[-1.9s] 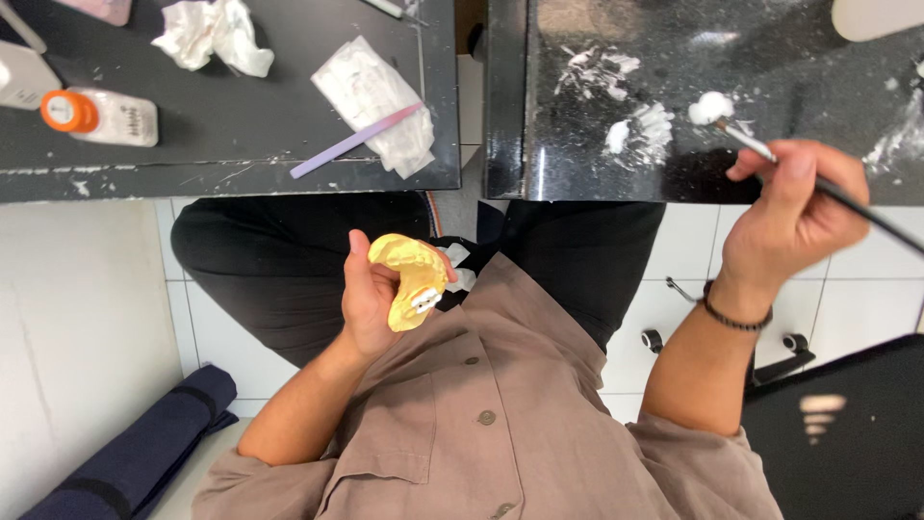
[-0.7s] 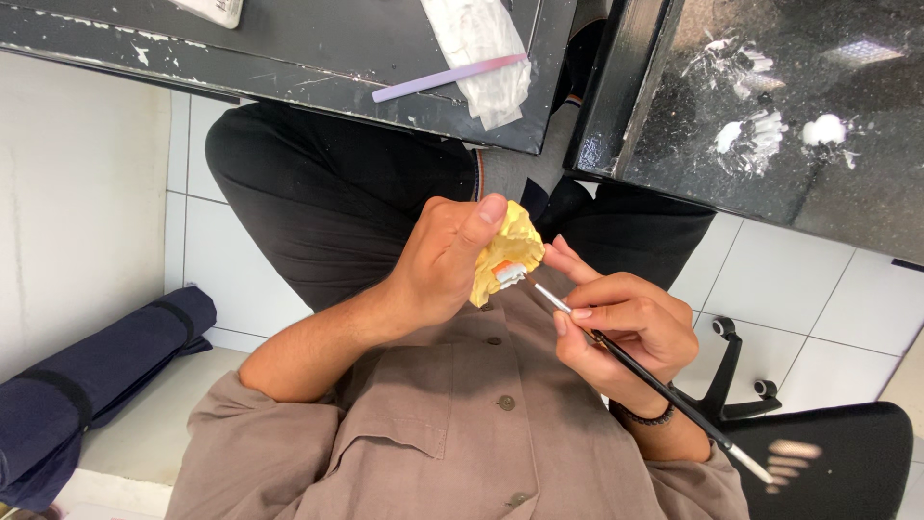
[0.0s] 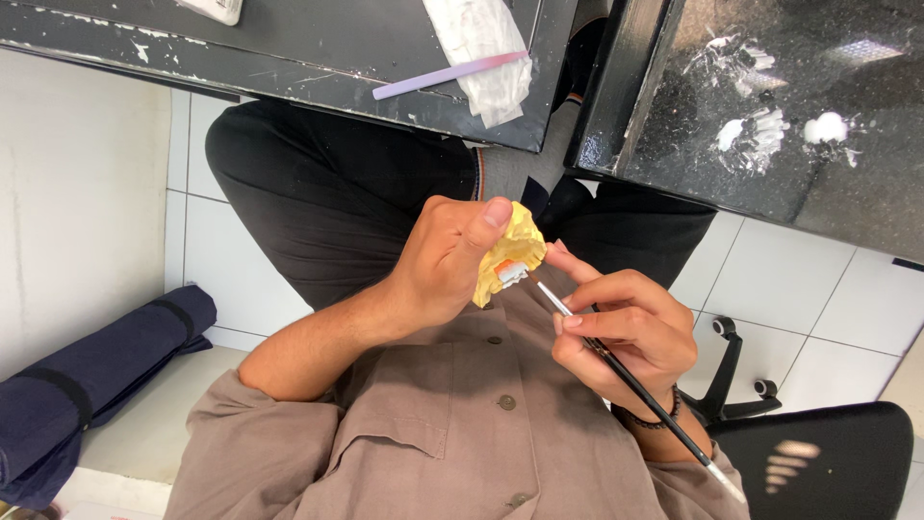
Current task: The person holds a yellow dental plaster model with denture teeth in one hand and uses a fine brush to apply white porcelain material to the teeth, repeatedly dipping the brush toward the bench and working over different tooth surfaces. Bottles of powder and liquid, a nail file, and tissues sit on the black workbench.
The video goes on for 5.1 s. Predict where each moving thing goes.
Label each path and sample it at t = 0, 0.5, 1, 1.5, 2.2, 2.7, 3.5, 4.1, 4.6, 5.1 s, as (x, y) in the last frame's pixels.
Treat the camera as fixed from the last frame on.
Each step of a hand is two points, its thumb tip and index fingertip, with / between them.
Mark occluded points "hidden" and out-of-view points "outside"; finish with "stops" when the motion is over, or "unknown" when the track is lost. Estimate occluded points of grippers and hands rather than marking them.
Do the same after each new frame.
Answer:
yellow dental plaster model: (511, 253) (513, 253) (515, 253) (512, 255) (555, 280) (558, 276) (556, 275) (557, 281) (558, 285) (526, 261)
fine black-handled brush: (635, 386) (637, 388) (636, 389) (632, 391) (681, 419) (689, 415) (695, 418) (695, 419) (696, 422) (893, 291)
left hand: (501, 203)/(521, 256) (508, 216)/(515, 258) (511, 223)/(510, 261) (507, 226)/(509, 261) (552, 246)/(556, 281) (562, 257)/(559, 277) (581, 296)/(568, 266) (580, 310)/(566, 267) (582, 313)/(571, 270) (499, 201)/(533, 268)
right hand: (555, 314)/(574, 316) (553, 308)/(578, 315) (553, 309)/(576, 317) (548, 311)/(570, 319) (590, 331)/(620, 342) (595, 331)/(620, 340) (600, 333)/(620, 340) (601, 334)/(624, 343) (597, 335)/(622, 345) (858, 244)/(875, 239)

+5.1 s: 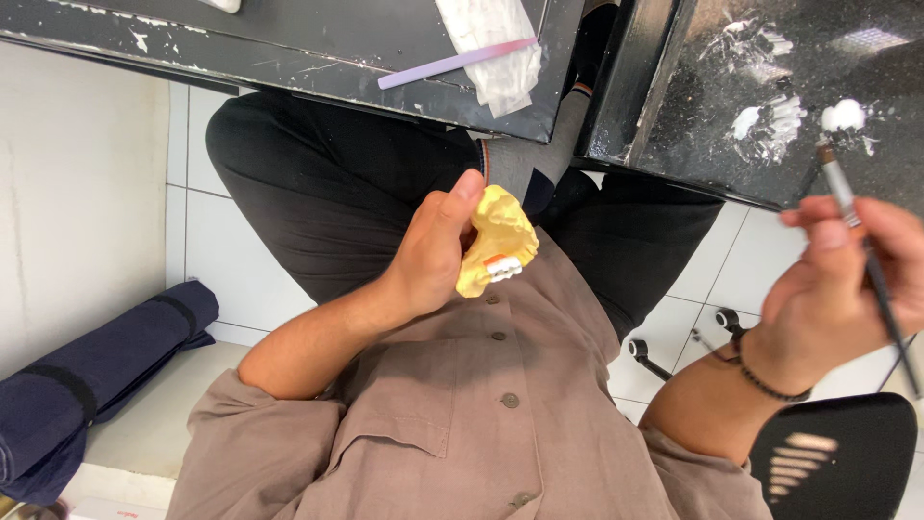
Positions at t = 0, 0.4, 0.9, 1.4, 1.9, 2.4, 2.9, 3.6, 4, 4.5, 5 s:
yellow dental plaster model: (500, 241) (496, 240) (489, 242) (492, 243) (510, 249) (520, 251) (522, 259) (523, 260) (516, 264) (511, 265) (517, 260)
fine black-handled brush: (872, 267) (922, 181) (908, 180) (909, 177) (741, 343) (667, 347) (674, 353) (674, 361) (675, 360) (676, 356) (669, 374)
left hand: (469, 179)/(507, 249) (465, 178)/(511, 246) (456, 183)/(503, 246) (461, 189)/(503, 253) (491, 202)/(516, 257) (530, 244)/(532, 247) (515, 228)/(519, 265) (521, 238)/(527, 262) (501, 227)/(520, 271) (496, 204)/(527, 267) (530, 263)/(523, 270)
right hand: (837, 220)/(855, 215) outside/(898, 177) (910, 173)/(873, 171) (901, 173)/(878, 167) (662, 298)/(681, 296) (581, 302)/(601, 300) (582, 303)/(605, 307) (579, 305)/(601, 308) (590, 308)/(613, 311) (584, 309)/(606, 307) (563, 305)/(585, 310)

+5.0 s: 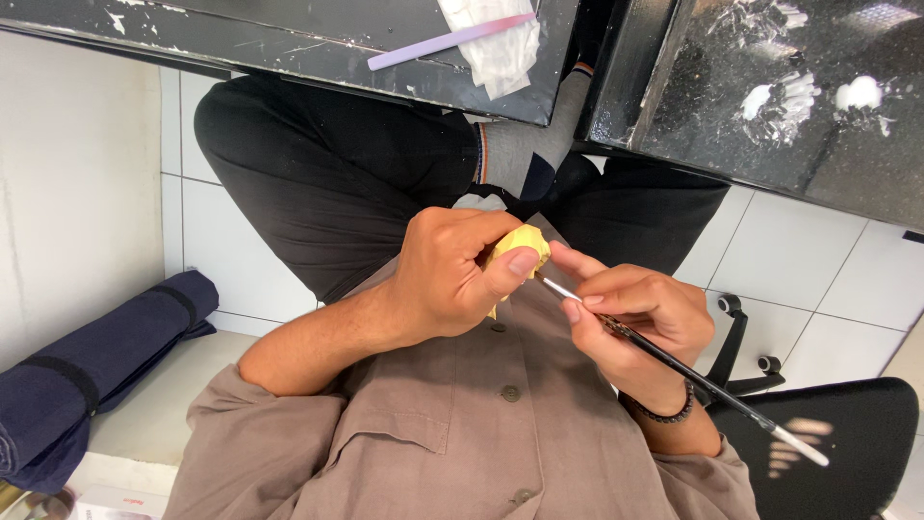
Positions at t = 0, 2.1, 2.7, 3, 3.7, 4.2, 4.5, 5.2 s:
yellow dental plaster model: (520, 250) (447, 222) (410, 217) (410, 213) (471, 229) stops
fine black-handled brush: (679, 367) hidden (504, 71) (522, 95) (646, 325) (633, 340) stops
left hand: (533, 253)/(526, 259) (399, 156)/(472, 206) (350, 155)/(430, 194) (350, 152)/(430, 193) (467, 210)/(481, 229) (480, 223)/(485, 224) (482, 228)/(485, 225) (481, 230)/(485, 227)
right hand: (567, 296)/(591, 301) outside (493, 62)/(487, 38) (508, 78)/(505, 61) (548, 271)/(573, 276) (530, 271)/(552, 279) stops

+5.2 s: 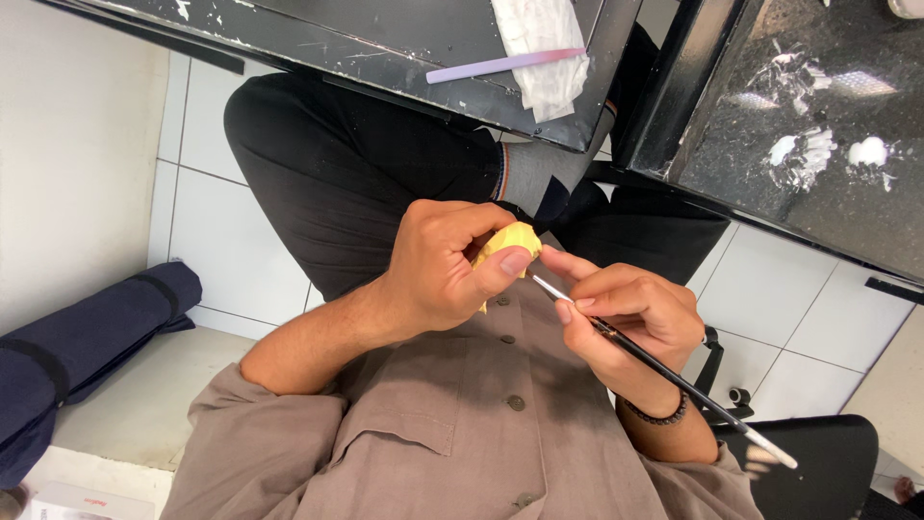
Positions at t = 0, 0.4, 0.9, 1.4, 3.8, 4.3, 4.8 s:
yellow dental plaster model: (511, 247) (510, 246) (511, 245) (510, 246) (340, 178) stops
fine black-handled brush: (658, 367) (653, 369) (650, 375) (646, 375) hidden hidden outside
left hand: (525, 251)/(521, 248) (523, 248)/(520, 249) (523, 245)/(517, 248) (522, 245)/(517, 247) (293, 142)/(352, 153) stops

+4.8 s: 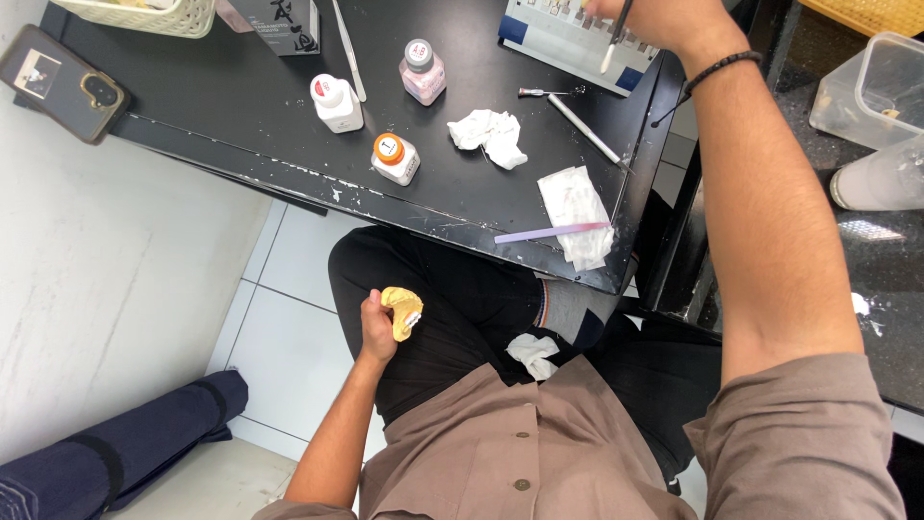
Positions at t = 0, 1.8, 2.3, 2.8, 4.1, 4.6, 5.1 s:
yellow dental plaster model: (404, 312) (406, 312) (407, 313) (408, 312) (406, 306) (394, 283) (500, 281)
gray and blue tooth shade guide: (580, 39) (566, 65) stops
left hand: (371, 284)/(411, 295) (375, 283)/(416, 298) (374, 282)/(417, 297) (377, 286)/(415, 301) (373, 276)/(415, 289) (357, 251)/(399, 261) (459, 239)/(499, 267)

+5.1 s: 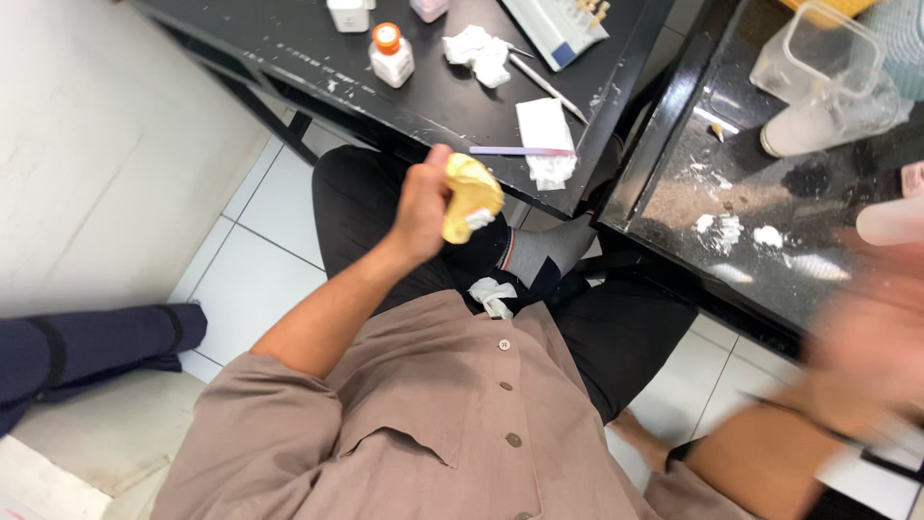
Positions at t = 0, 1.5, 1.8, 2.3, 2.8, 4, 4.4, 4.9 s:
yellow dental plaster model: (471, 198) (592, 178) (595, 168) (605, 177) (613, 181) (587, 198) (560, 169) (557, 173)
fine black-handled brush: hidden (621, 191) (624, 185) (635, 195) (644, 199) (616, 212) (624, 226) (640, 240)
left hand: (440, 150)/(472, 186) (309, 431)/(296, 435) (298, 451)/(293, 452) (311, 468)/(303, 472) (317, 476)/(307, 479) (554, 242)/(595, 148) (540, 207)/(567, 136) (538, 210)/(560, 140)
right hand: (714, 277)/(863, 221) (551, 214)/(613, 133) (552, 207)/(614, 125) (561, 215)/(625, 131) (569, 221)/(632, 139) (554, 236)/(602, 152) (554, 264)/(614, 158) (598, 257)/(607, 188)

